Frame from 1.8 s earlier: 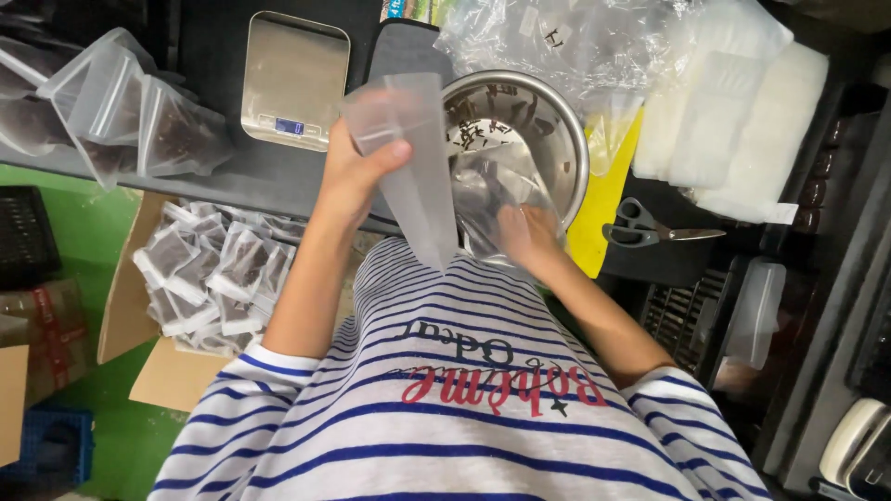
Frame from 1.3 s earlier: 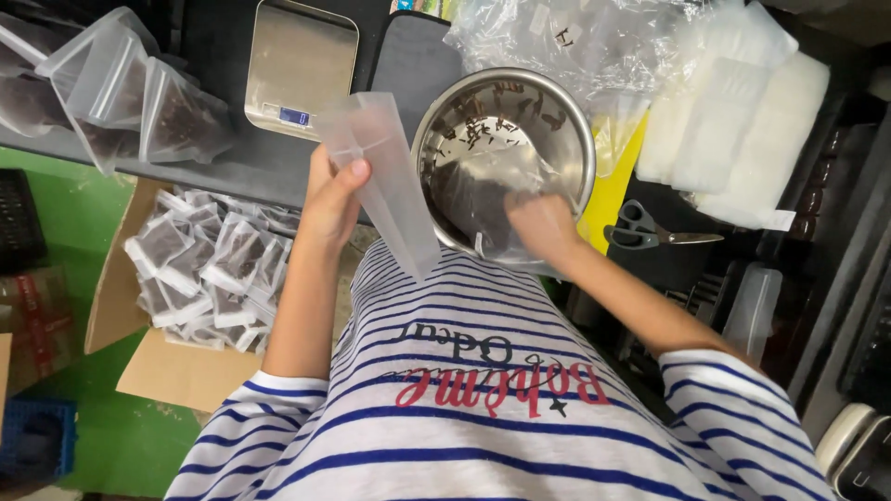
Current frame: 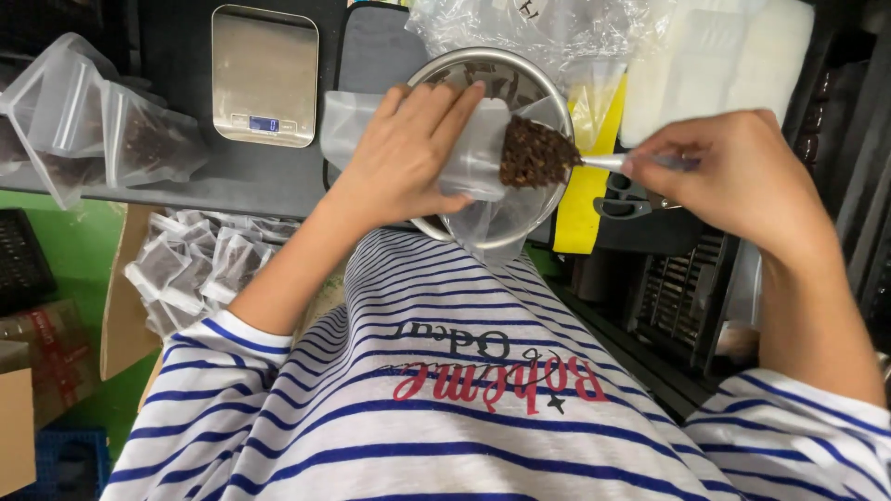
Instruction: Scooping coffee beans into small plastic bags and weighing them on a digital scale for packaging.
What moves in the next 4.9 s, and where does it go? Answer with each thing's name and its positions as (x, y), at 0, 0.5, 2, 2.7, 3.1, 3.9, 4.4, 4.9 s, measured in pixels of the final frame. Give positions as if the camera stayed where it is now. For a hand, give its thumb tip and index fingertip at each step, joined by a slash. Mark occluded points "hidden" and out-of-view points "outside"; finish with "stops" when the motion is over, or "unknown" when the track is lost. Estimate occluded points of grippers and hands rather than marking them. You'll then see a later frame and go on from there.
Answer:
frosted zip pouch: (439, 143) (465, 112) (435, 122) (467, 128) (454, 98) (369, 98) (447, 107) (457, 126)
metal spoon: (585, 160) (615, 125) (568, 184) (571, 122) (608, 146) (501, 196) (566, 178) (589, 135)
left hand: (473, 200)/(475, 86) (488, 163)/(451, 41) (453, 175)/(421, 62) (496, 181)/(471, 55) (468, 146)/(440, 37) (409, 166)/(320, 14) (464, 157)/(433, 40) (475, 175)/(480, 67)
right hand: (633, 168)/(635, 167) (691, 142)/(719, 210) (598, 193)/(589, 180) (611, 128)/(609, 132) (705, 203)/(711, 220) (531, 199)/(515, 195) (618, 190)/(596, 176) (665, 149)/(640, 129)

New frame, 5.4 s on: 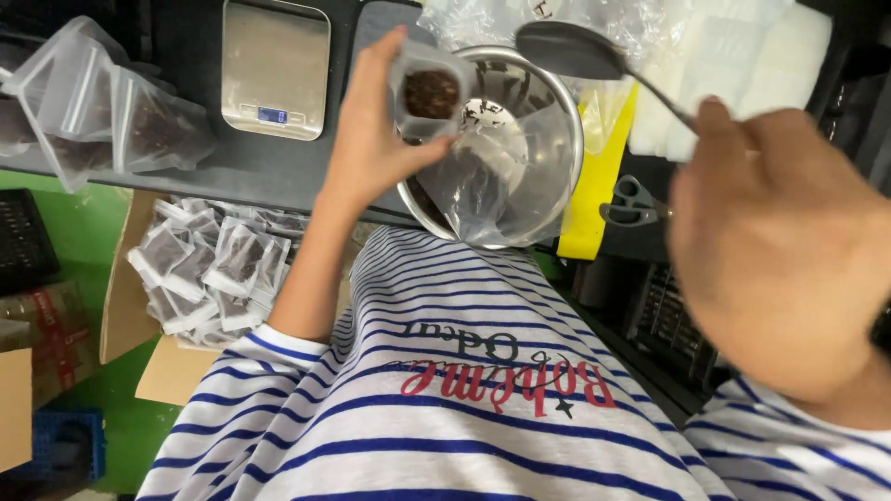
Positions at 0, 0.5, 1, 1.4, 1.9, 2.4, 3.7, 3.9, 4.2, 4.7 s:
frosted zip pouch: (430, 92) (231, 50) (234, 46) (234, 46) (348, 69) (438, 136) (250, 37) stops
metal spoon: (633, 75) (614, 152) (725, 182) (655, 192) (631, 193) (576, 170) (583, 189) (549, 194) (551, 187) (532, 189)
left hand: (451, 135)/(404, 33) (266, 54)/(170, 17) (276, 77)/(128, 31) (289, 64)/(145, 9) (380, 110)/outside (468, 192)/(461, 64) (294, 48)/outside (301, 55)/(158, 5) (287, 64)/(136, 14) (299, 65)/(161, 13)
right hand: (706, 107)/(724, 118) (632, 247)/(628, 200) (766, 265)/(753, 257) (715, 242)/(715, 203) (663, 226)/(649, 185) (629, 168)/(593, 156) (614, 208)/(594, 201) (580, 203)/(571, 189) (576, 200)/(569, 185) (551, 204)/(543, 188)

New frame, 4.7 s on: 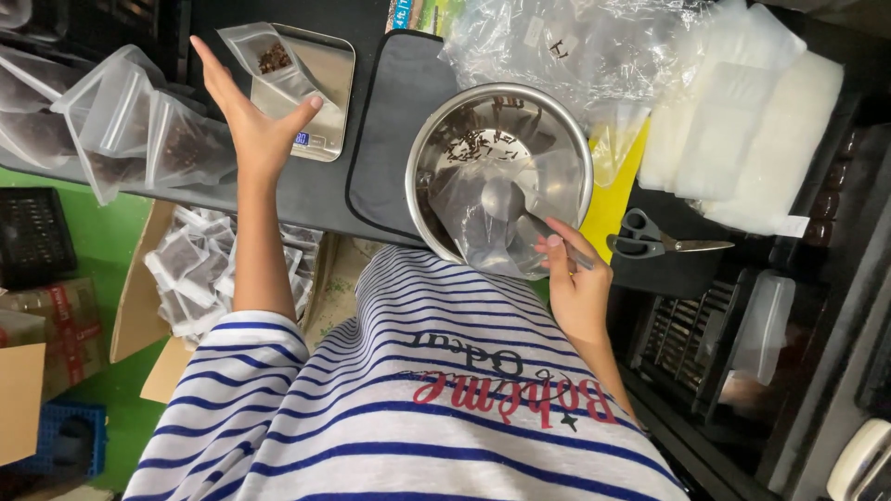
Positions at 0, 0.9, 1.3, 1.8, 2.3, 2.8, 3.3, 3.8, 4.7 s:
frosted zip pouch: (274, 67) (441, 188) (435, 174) (407, 193) (408, 206) (416, 204) (350, 234) (23, 181) hidden
frosted zip pouch: (721, 131) (721, 131) (721, 131) (721, 131) (721, 131) (721, 131) (721, 131) (721, 131) (734, 114)
metal spoon: (536, 223) (525, 213) stops
left hand: (319, 94)/(195, 44) (456, 241)/(449, 121) (457, 218)/(413, 106) (417, 228)/(404, 163) (409, 181)/(406, 182) (416, 206)/(416, 206) (363, 260)/(345, 209) (57, 178)/(21, 199) (154, 290)/(108, 284)
right hand: (553, 240)/(546, 223) (502, 215)/(524, 143) (444, 244)/(548, 97) (418, 228)/(426, 171) (427, 196)/(432, 187) (436, 198)/(437, 201) (396, 214)/(381, 199) (505, 255)/(498, 241) (692, 156)/(687, 165)

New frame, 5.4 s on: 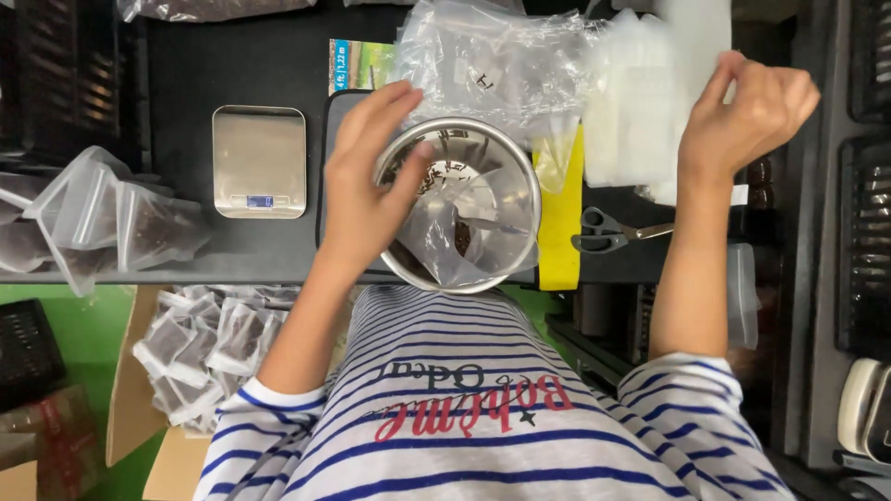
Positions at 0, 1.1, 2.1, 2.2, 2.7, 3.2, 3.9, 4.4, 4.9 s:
frosted zip pouch: (699, 35) (418, 136) (359, 134) (379, 127) (345, 151) (403, 156) (401, 161) (413, 165) (440, 170)
left hand: (426, 144)/(419, 96) (403, 156)/(398, 153) (395, 161)/(373, 177) (418, 161)/(391, 172) (444, 206)/(434, 210) (323, 138)/(295, 112) (338, 137)/(314, 119) (344, 136)/(338, 138) (381, 171)/(317, 99)
right hand: (745, 54)/(727, 76) (479, 140)/(481, 141) (433, 157)/(442, 153) (438, 161)/(430, 162) (451, 192)/(425, 157) (464, 205)/(484, 147) (460, 221)/(489, 161) (460, 221)/(487, 167) (494, 218)/(507, 160)

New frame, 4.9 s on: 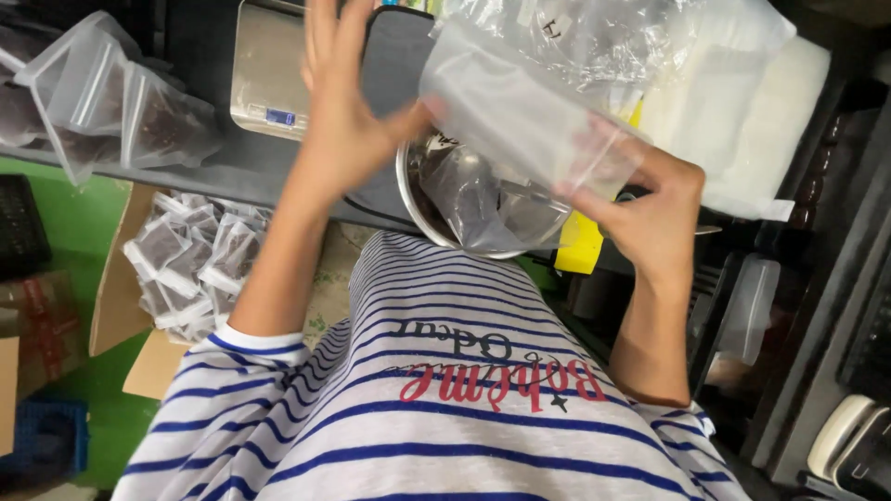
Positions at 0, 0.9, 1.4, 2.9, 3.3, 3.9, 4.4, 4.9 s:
frosted zip pouch: (526, 114) (337, 171) (336, 183) (491, 152) (457, 115) (410, 128) (408, 130) (458, 140)
metal spoon: (504, 192) (496, 210) (493, 216) (589, 158) (623, 176) (563, 193) (530, 202) (591, 215)
left hand: (441, 103)/outside (354, 179)/(341, 102) (355, 191)/(329, 108) (518, 206)/(519, 93) (484, 154)/(440, 54) (438, 168)/(388, 83) (436, 170)/(380, 72) (464, 188)/(456, 96)
right hand: (558, 184)/(592, 118) (520, 181)/(512, 167) (513, 218)/(504, 212) (630, 165)/(631, 140) (669, 245)/(652, 189) (532, 235)/(530, 239) (560, 214)/(541, 200) (642, 231)/(619, 214)

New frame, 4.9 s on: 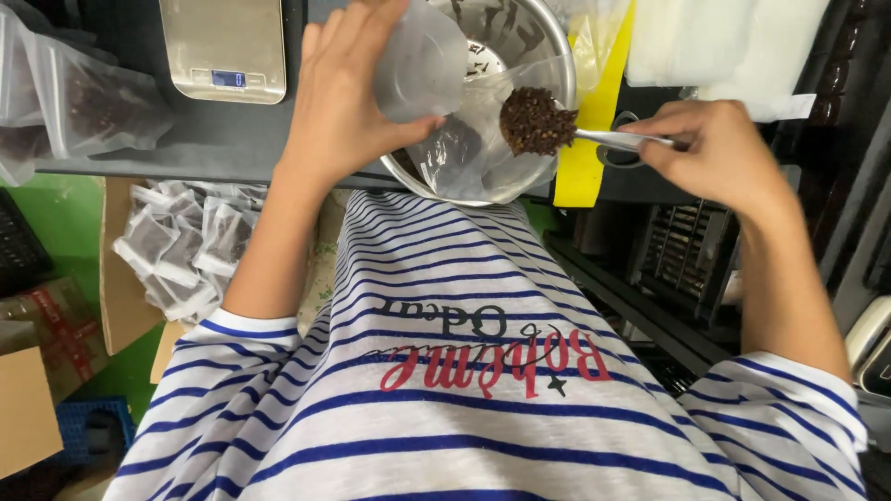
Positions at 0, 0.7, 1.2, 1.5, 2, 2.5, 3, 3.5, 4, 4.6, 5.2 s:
frosted zip pouch: (420, 63) (481, 57) (373, 41) (352, 61) (358, 71) (418, 56) (443, 78) (384, 0) outside stops
metal spoon: (588, 135) (548, 6) (530, 79) (523, 109) (514, 147) (586, 140) (625, 53) outside (690, 95) (739, 132) (634, 85)
clear plastic bag of beans: (480, 146) (480, 146) (480, 146) (480, 146) (480, 146) (480, 146) (480, 146) (480, 146) (480, 146) (465, 122) (438, 109)
left hand: (437, 122)/(407, 3) (499, 104)/outside (420, 66)/outside (402, 90)/outside (404, 93)/(323, 2) (435, 116)/outside (473, 134)/outside (430, 35)/outside outside (467, 151)/(453, 120) (427, 141)/(433, 157)
right hand: (647, 145)/(620, 129) (667, 83)/(689, 96) (486, 111)/(498, 103) (530, 157)/(481, 138) (558, 157)/(536, 147) (653, 148)/(620, 134) (710, 40)/(679, 25) outside/(827, 38) (767, 147)/(748, 99) outside (691, 72)/(674, 75)

